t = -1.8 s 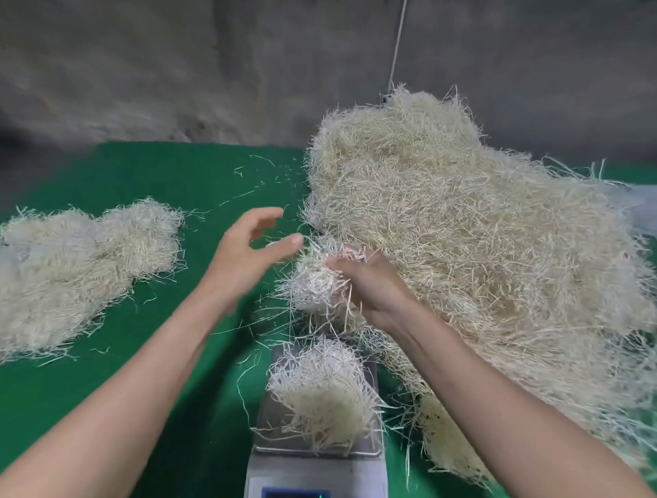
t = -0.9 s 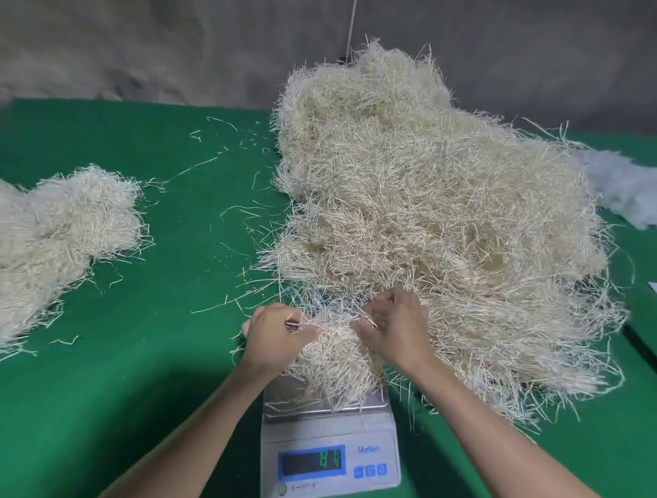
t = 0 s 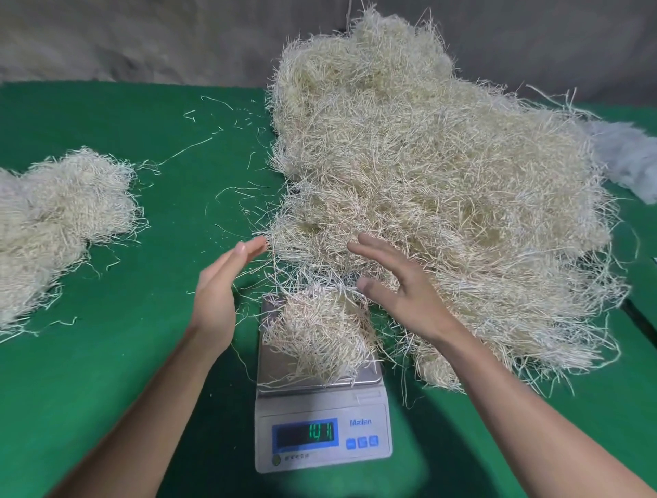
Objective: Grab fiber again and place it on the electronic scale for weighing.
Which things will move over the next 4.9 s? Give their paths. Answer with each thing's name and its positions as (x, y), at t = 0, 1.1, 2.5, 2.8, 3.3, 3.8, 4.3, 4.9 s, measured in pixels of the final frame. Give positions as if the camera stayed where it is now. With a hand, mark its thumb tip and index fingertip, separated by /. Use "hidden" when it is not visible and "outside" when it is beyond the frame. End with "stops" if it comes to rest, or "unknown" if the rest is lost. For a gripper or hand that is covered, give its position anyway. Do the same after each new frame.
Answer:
bundle of pale fiber: (320, 333) (312, 337) (356, 201) (357, 173) (345, 207) (342, 211) (347, 183) (374, 213)
left hand: (242, 246)/(269, 238) (293, 317)/(293, 334) (335, 151)/(341, 172) (292, 197)/(303, 201) (326, 178)/(350, 178) (319, 155)/(340, 164) (317, 154)/(339, 169) (349, 163)/(364, 169)
right hand: (349, 276)/(346, 239) (318, 375)/(300, 306) (356, 171)/(338, 197) (388, 155)/(372, 156) (315, 177)/(332, 119) (327, 177)/(321, 135) (341, 198)/(342, 152) (353, 158)/(358, 121)

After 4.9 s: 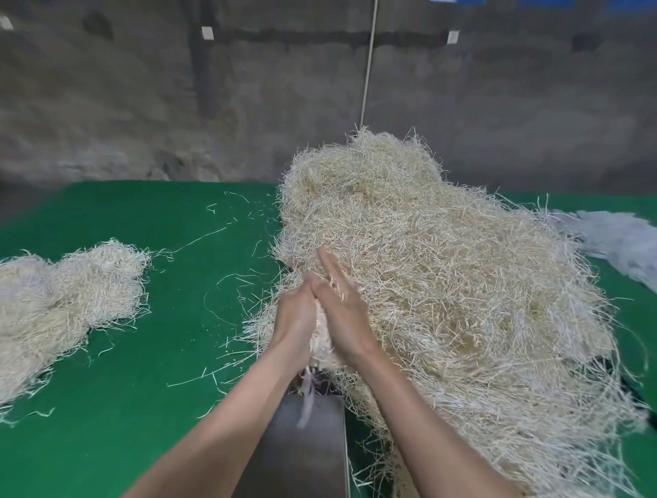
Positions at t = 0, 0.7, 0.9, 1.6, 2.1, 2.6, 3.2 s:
bundle of pale fiber: (320, 329) (333, 321) (307, 311) (347, 299) (348, 317) (337, 319) (303, 323)
left hand: (312, 273)/(328, 277) (324, 277)/(341, 292) (299, 271)/(314, 290) (347, 284)/(341, 284) (331, 282)/(344, 278) (295, 283)/(311, 289) (307, 305)/(301, 314)
right hand: (308, 273)/(315, 240) (323, 270)/(334, 240) (301, 297)/(303, 265) (367, 259)/(357, 275) (333, 278)/(335, 246) (363, 269)/(358, 267) (317, 304)/(310, 323)

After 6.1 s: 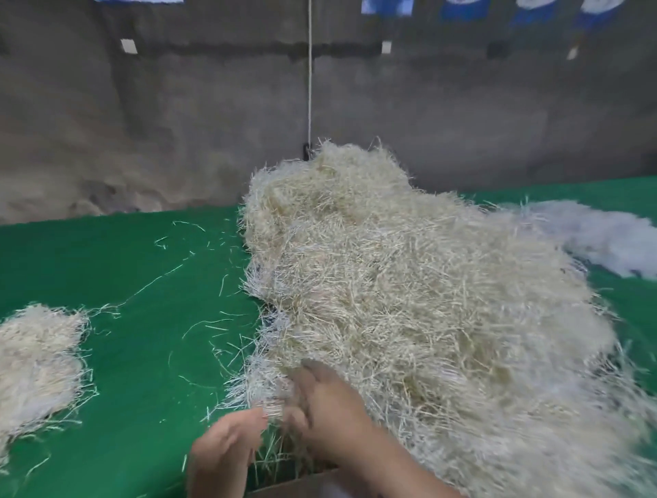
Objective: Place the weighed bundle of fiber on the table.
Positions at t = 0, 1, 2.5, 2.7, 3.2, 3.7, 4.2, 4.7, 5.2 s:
bundle of pale fiber: hidden (501, 244) (405, 221) (451, 171) (428, 268) (322, 205) (295, 207) (334, 286) (330, 329)
left hand: (256, 423)/(265, 429) (516, 268)/(479, 204) (343, 216)/(361, 223) (396, 176)/(406, 193) (381, 269)/(391, 269) (291, 226)/(301, 223) (280, 237)/(276, 227) (324, 295)/(329, 288) (309, 311)/(309, 245)
right hand: (289, 402)/(286, 361) (481, 254)/(475, 212) (464, 297)/(461, 250) (433, 249)/(442, 171) (439, 226)/(425, 214) (469, 310)/(440, 279) (432, 223)/(423, 169) (378, 242)/(372, 237) (307, 281)/(332, 259)

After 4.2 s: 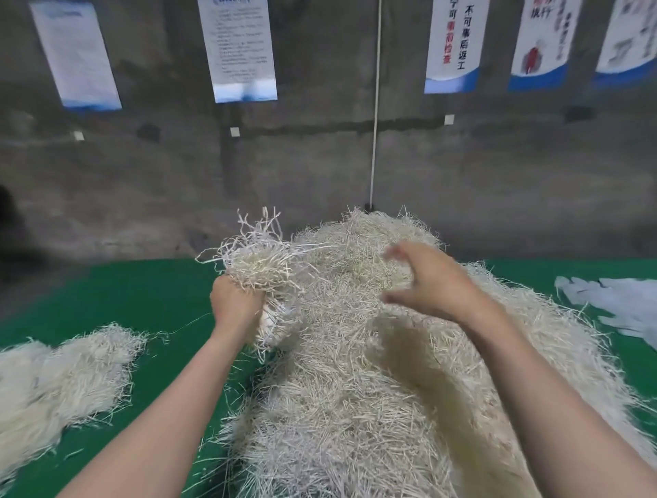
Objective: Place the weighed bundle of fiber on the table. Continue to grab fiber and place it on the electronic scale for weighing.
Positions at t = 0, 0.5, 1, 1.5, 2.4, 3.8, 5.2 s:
bundle of pale fiber: (262, 272) (296, 338) (291, 371) outside outside stops
left hand: (256, 294)/(252, 285) (277, 348)/(284, 343) (261, 360)/(270, 304) outside/(206, 466) outside outside (342, 344)/(347, 349)
right hand: (375, 295)/(374, 248) (344, 307)/(337, 302) (242, 333)/(300, 318) outside/(255, 460) outside (301, 466)/(286, 457) (383, 449)/(383, 450)

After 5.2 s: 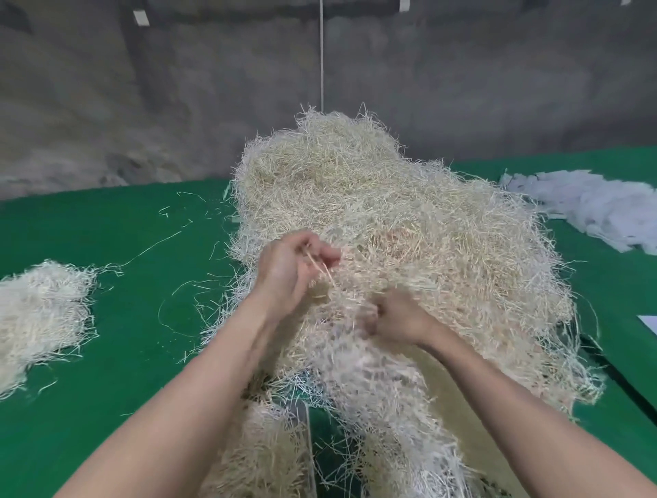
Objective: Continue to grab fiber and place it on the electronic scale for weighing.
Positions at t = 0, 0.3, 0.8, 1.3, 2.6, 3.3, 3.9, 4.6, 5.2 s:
bundle of pale fiber: (262, 452) (262, 452) (262, 452) (262, 452) (262, 452) (262, 452) (262, 452) (241, 424) (168, 226)
small tuft of fiber strands: (323, 269) (355, 261) (299, 230) (221, 176) (199, 225) (187, 272) (210, 407) hidden hidden
left hand: (319, 237)/(324, 240) (360, 268)/(352, 277) (290, 214)/(299, 214) (225, 157)/(224, 153) (200, 236)/(186, 257) (199, 282)/(191, 298) (206, 387)/(209, 356) (193, 407)/(208, 379) (115, 219)/(155, 225)
right hand: (362, 325)/(363, 326) (365, 279)/(364, 235) (415, 312)/(403, 268) (340, 294)/(334, 265) (172, 286)/(184, 196) (190, 252)/(191, 237) (239, 394)/(223, 380) (250, 442)/(224, 396) (46, 292)/(166, 185)

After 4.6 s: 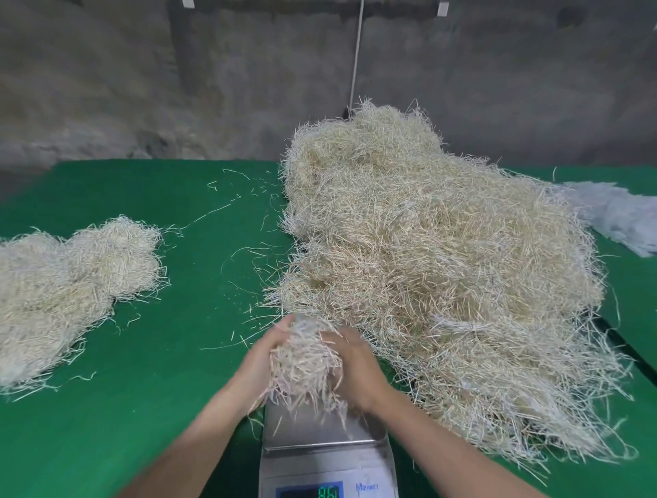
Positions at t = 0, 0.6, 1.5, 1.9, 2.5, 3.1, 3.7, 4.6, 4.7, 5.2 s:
bundle of pale fiber: (306, 365) (282, 183) (321, 251) (331, 246) (347, 236) (330, 237) (345, 252) (353, 261) (329, 248) (321, 212)
left hand: (298, 330)/(300, 313) (259, 168)/(279, 178) (335, 248)/(348, 243) unknown
right hand: (333, 368)/(313, 329) (276, 199)/(346, 136) (324, 214)/(339, 174) unknown

